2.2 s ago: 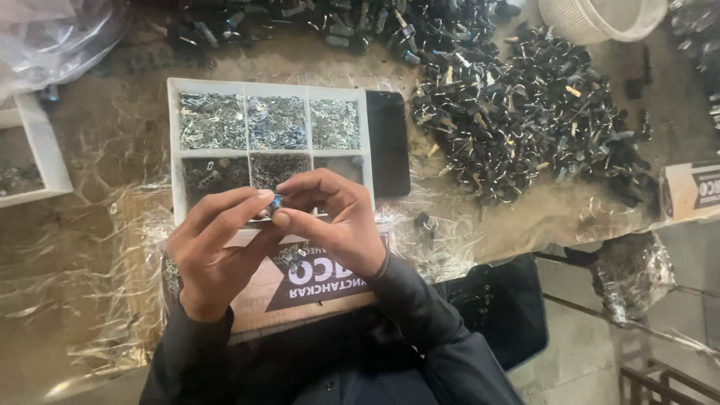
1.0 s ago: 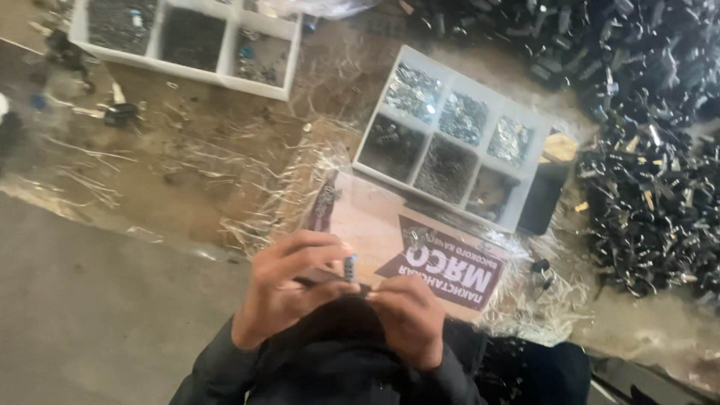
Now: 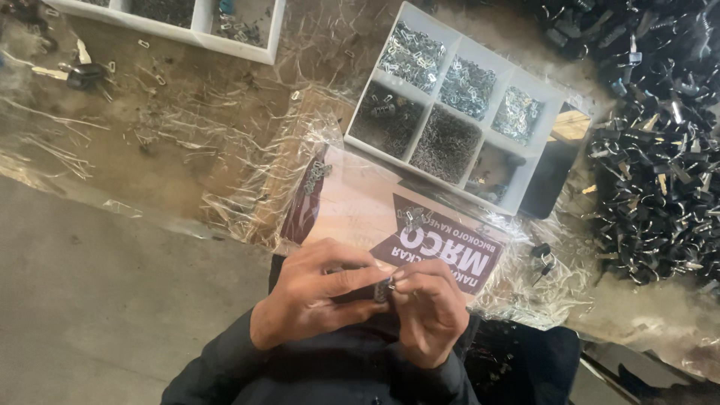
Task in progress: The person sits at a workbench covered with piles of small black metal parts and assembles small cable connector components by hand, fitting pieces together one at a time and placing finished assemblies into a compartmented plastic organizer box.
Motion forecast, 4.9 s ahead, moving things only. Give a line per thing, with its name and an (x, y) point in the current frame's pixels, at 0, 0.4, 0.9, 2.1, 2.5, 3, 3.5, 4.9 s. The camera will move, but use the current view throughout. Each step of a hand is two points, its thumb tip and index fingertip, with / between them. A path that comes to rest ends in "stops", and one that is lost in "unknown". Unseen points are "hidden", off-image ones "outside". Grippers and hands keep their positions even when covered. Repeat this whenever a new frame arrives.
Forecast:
small metal lock cylinder with blue cap: (382, 289) (382, 288) (266, 253) (338, 283) (383, 294) (405, 303) (411, 318) (399, 299)
left hand: (378, 306)/(385, 269) (374, 303)/(383, 268) (283, 270)/(258, 230) (343, 301)/(337, 264) (374, 307)/(378, 271) (397, 316)/(405, 285) (404, 333)/(411, 299) (399, 316)/(398, 284)
right hand: (394, 282)/(399, 282) (388, 285)/(391, 268) (311, 214)/(330, 168) (358, 275)/(365, 266) (402, 306)/(409, 302) (412, 306)/(419, 307) (433, 324)/(437, 314) (398, 291)/(423, 259)

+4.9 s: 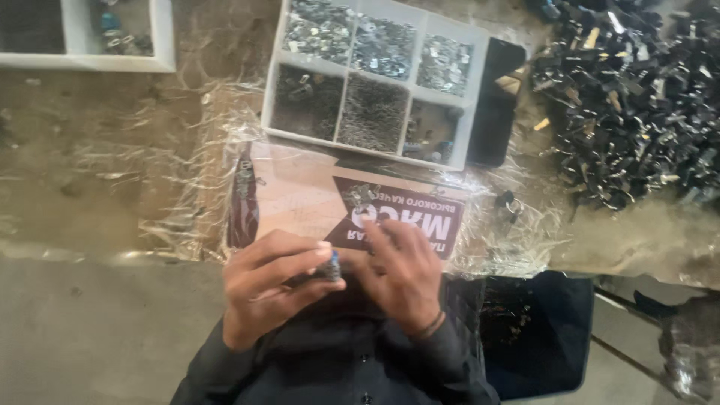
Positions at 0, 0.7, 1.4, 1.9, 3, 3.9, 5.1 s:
small metal lock cylinder with blue cap: (333, 267) (368, 286) (381, 288) (385, 282) (392, 291) (393, 293) (401, 296)
left hand: (340, 283)/(324, 251) (369, 303)/(362, 269) (382, 301)/(379, 268) (386, 302)/(380, 263) (392, 309)/(389, 272) (394, 313)/(387, 275) (397, 315)/(400, 280)
right hand: (349, 261)/(367, 222) (397, 282)/(411, 283) (386, 287)/(390, 271) (397, 257)/(445, 209) (420, 296)/(427, 282) (406, 303)/(409, 299) (415, 287)/(421, 285)

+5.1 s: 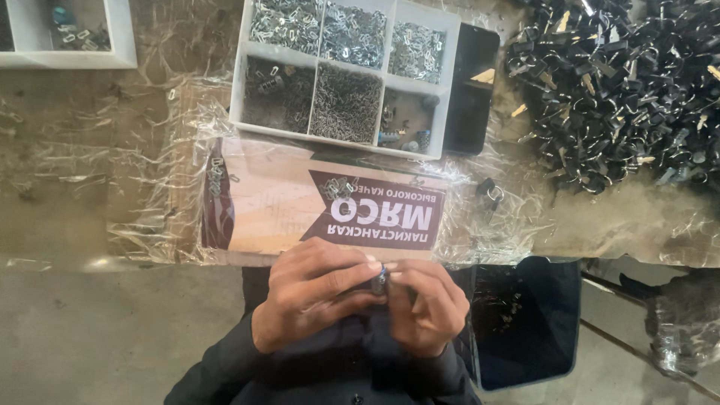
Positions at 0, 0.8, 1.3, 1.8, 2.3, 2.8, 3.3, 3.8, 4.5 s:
small metal lock cylinder with blue cap: (379, 282) (313, 267) (330, 284) (342, 287) (355, 293) (364, 287) (362, 266) (378, 265) (367, 264)
left hand: (375, 302)/(376, 265) (321, 285)/(299, 249) (335, 300)/(322, 265) (347, 304)/(336, 268) (357, 313)/(348, 275) (365, 305)/(358, 270) (364, 288)/(357, 247) (379, 285)/(371, 247) (363, 277)/(363, 244)
right hand: (393, 273)/(399, 270) (318, 273)/(315, 261) (316, 283)/(316, 273) (382, 302)/(377, 299) (369, 289)/(380, 289) (371, 285)/(371, 264) (380, 249)/(417, 197) (394, 271)/(404, 263) (379, 271)/(378, 257)

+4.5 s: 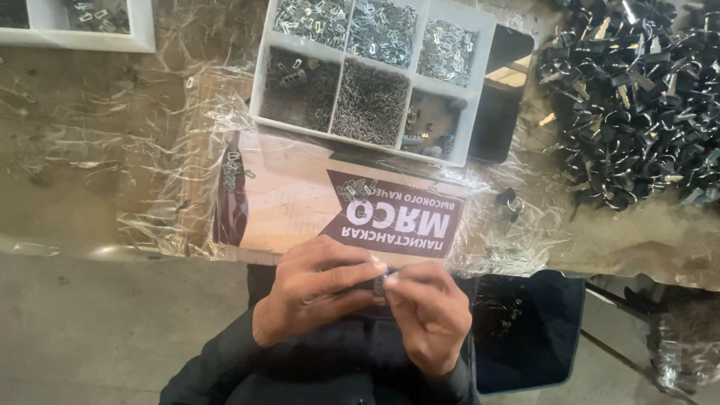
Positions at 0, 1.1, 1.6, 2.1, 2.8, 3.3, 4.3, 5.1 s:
small metal lock cylinder with blue cap: (380, 285) (368, 284) (372, 288) (395, 280) (410, 258) (393, 261) hidden hidden
left hand: (375, 298)/(379, 266) (367, 304)/(361, 265) (371, 313)/(364, 268) (378, 290)/(394, 269) (399, 265)/(409, 246) (388, 269)/(393, 248) (288, 271)/(266, 247) (283, 220)/(236, 180)
right hand: (391, 290)/(391, 277) (383, 301)/(389, 297) (381, 296)/(385, 289) (411, 281)/(414, 267) (445, 271)/(448, 252) (432, 270)/(434, 253) (478, 138)/(490, 123) (373, 270)/(379, 219)

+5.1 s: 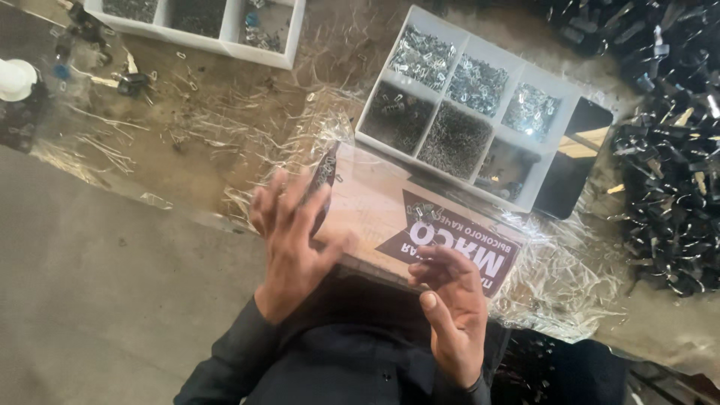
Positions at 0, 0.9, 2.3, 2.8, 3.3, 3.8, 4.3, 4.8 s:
small metal lock cylinder with blue cap: hidden hidden (549, 228) (510, 170) (474, 119) (469, 94) (483, 85) (471, 84)
left hand: (351, 230)/(324, 186) (381, 215)/(360, 152) outside (480, 234)/(530, 193) (466, 132)/(488, 86) (463, 107)/(474, 58) (464, 102)/(478, 58) (466, 99)/(470, 56)
right hand: (424, 292)/(437, 248) (437, 281)/(452, 243) (546, 243)/(580, 219) (479, 225)/(498, 229) (478, 120)/(484, 109) (485, 97)/(482, 95) (489, 100)/(491, 96) (491, 95)/(491, 91)

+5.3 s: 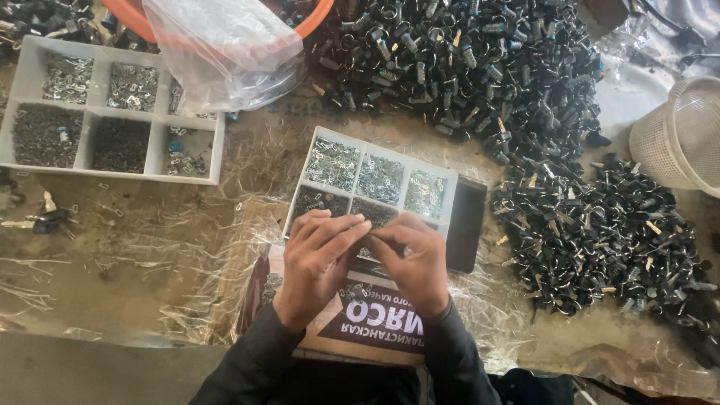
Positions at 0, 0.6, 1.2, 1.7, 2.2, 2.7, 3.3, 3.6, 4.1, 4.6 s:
left hand: (358, 240)/(365, 221) (368, 248)/(359, 225) (367, 252)/(365, 228) (362, 248)/(360, 222) (366, 241)/(361, 215) (362, 245)/(364, 219) stops
right hand: (370, 240)/(372, 234) (381, 240)/(385, 229) (380, 241)/(387, 235) (376, 228)/(382, 214) (373, 235)/(374, 227) (370, 238)/(369, 234) (379, 235)/(383, 224) stops

